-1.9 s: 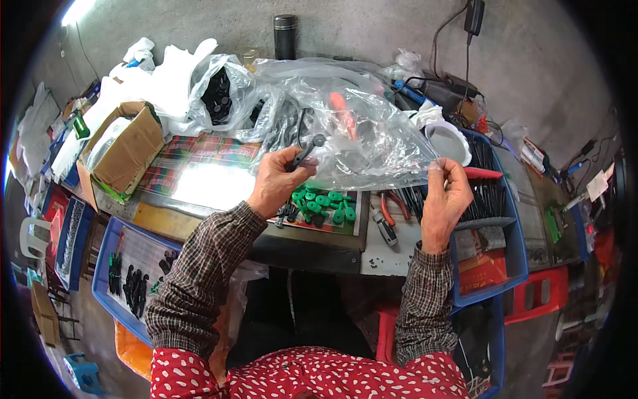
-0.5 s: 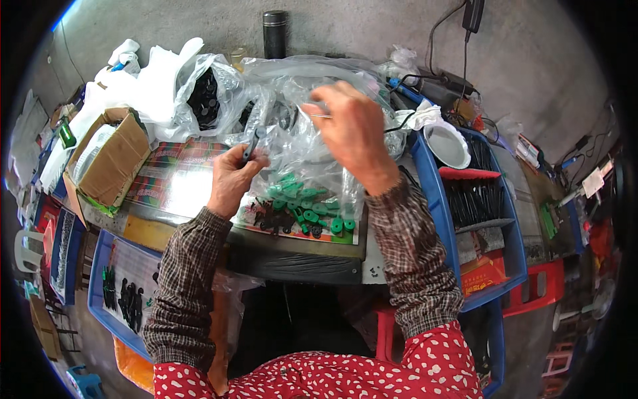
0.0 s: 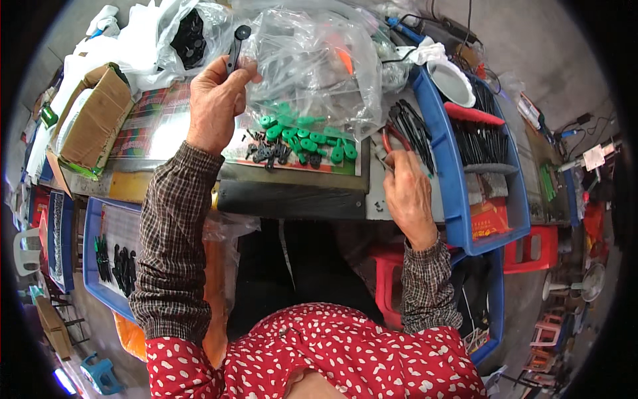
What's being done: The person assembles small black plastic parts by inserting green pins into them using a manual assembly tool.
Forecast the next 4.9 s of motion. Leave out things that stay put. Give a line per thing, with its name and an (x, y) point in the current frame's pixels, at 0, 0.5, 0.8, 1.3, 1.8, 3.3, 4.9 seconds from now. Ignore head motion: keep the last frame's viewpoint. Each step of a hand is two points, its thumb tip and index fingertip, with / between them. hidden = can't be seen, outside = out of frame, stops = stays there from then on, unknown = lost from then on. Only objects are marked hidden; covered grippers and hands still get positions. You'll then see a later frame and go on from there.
black plastic arm with round head: (235, 51) (222, 65) (227, 61) (226, 58) (232, 84) (252, 33) (283, 67)
clear plastic bag: (314, 75) (308, 82) (312, 80) (312, 69) (318, 75) (355, 55) (360, 45)
metal rod with green wheel: (387, 166) (369, 163) (292, 173) (225, 134) hidden hidden hidden
left hand: (249, 69)/(251, 66) (239, 81)/(240, 76) (242, 77)/(243, 73) (244, 74)/(242, 70) (249, 95)/(249, 98) (264, 53)/(262, 50) (288, 79)/(285, 81)
right hand: (391, 170)/(393, 160) (374, 170)/(374, 166) (308, 181)/(306, 177) (235, 162)/(237, 155) (312, 112)/(308, 95) (337, 34)/(329, 32) (330, 15)/(332, 7)

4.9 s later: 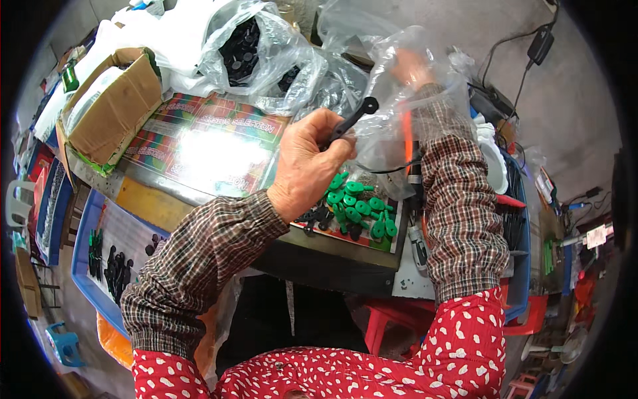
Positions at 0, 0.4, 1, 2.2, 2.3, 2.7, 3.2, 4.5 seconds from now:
black plastic arm with round head: (348, 123) (303, 112) (277, 113) (234, 109) (240, 144) (289, 235) (265, 280) (232, 320)
clear plastic bag: (409, 100) (368, 72) (362, 84) (338, 83) (346, 97) stops
small green pin: hidden hidden hidden hidden hidden (313, 265) (295, 306) (261, 347)
left hand: (350, 139)/(347, 139) (302, 129)/(301, 129) (285, 127)/(284, 127) (258, 132)/(248, 111) (260, 160)/(253, 145) (303, 256)/(294, 253) (287, 303)/(289, 297) (249, 344)/(256, 338)
right hand: (386, 61)/(389, 52) (330, 46)/(325, 40) (352, 52)/(353, 49) (344, 146)/(341, 135) (339, 182)/(339, 165) (320, 267)/(328, 259) (303, 306)/(302, 308) (264, 347)/(267, 338)

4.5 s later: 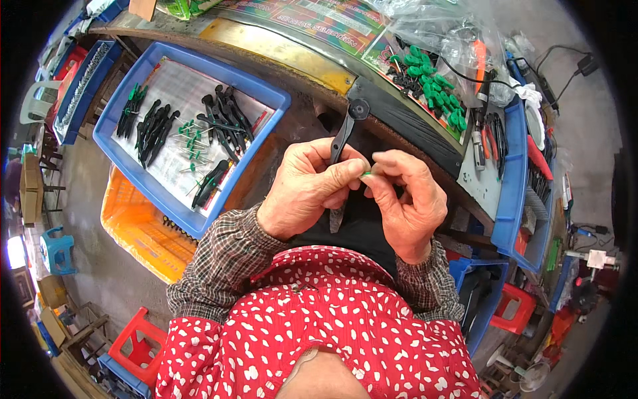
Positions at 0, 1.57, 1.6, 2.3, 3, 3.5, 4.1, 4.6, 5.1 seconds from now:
black plastic arm with round head: (345, 132) (332, 151) (332, 151) (328, 152) (337, 164) (329, 161) (339, 167) (345, 178) (351, 176)
small green pin: (366, 174) (355, 179) (354, 179) (347, 180) (347, 186) (346, 191) (354, 187) (346, 190) (344, 190)
left hand: (356, 164)/(359, 165) (346, 176)/(351, 179) (345, 175)/(350, 178) (339, 174)/(346, 176) (352, 182)/(351, 188) (339, 187)/(341, 188) (338, 186)/(342, 177) (340, 197)/(340, 187) (342, 201)/(341, 189)
right hand: (366, 177)/(381, 157) (359, 186)/(364, 176) (357, 186)/(363, 176) (353, 184)/(358, 174) (356, 193)/(361, 181) (346, 195)/(352, 185) (356, 192)/(362, 184) (350, 194)/(355, 186) (351, 194)/(353, 186)

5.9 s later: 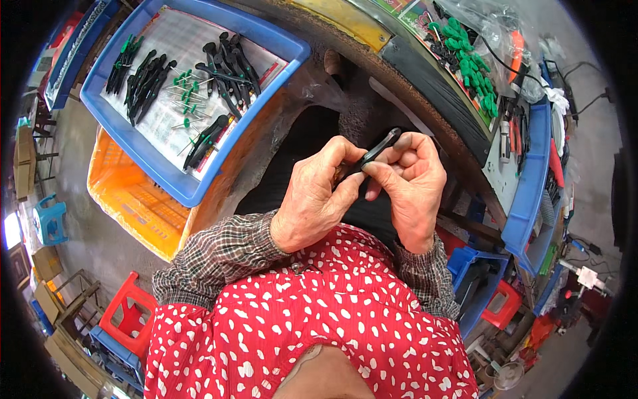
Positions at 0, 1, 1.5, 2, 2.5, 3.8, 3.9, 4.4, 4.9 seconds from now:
black plastic arm with round head: (374, 153) (365, 150) (341, 117) (332, 98) (342, 139) (330, 140) (330, 141) (331, 143) (342, 145)
metal rod with green wheel: (434, 26) (434, 26) (430, 29) (404, 105) (369, 176) (361, 165) (362, 166) (363, 168) (366, 179)
left hand: (357, 179)/(357, 162) (353, 164)/(353, 159) (330, 131)/(331, 132) (323, 118)/(328, 117) (344, 159)/(342, 159) (336, 160)/(333, 157) (336, 161)/(332, 158) (338, 163)/(334, 160) (335, 165)/(334, 154)
right hand: (371, 163)/(393, 143) (433, 76)/(440, 68) (432, 32)/(441, 36) (418, 120)/(419, 99) (382, 184)/(381, 163) (376, 168)/(377, 172) (376, 167)/(377, 173) (360, 179)/(366, 160) (357, 188)/(363, 175)

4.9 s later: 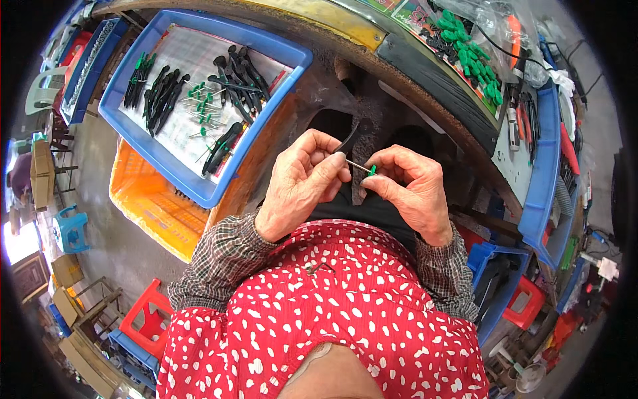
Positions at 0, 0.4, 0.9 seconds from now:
black plastic arm with round head: (348, 141) (341, 145) (308, 161)
metal rod with green wheel: (372, 171) (371, 173) (349, 186)
left hand: (342, 159)/(341, 150) (329, 160)/(329, 145) (303, 174)/(314, 158)
right hand: (365, 181)/(370, 168) (364, 185)/(368, 171) (343, 199)/(350, 181)

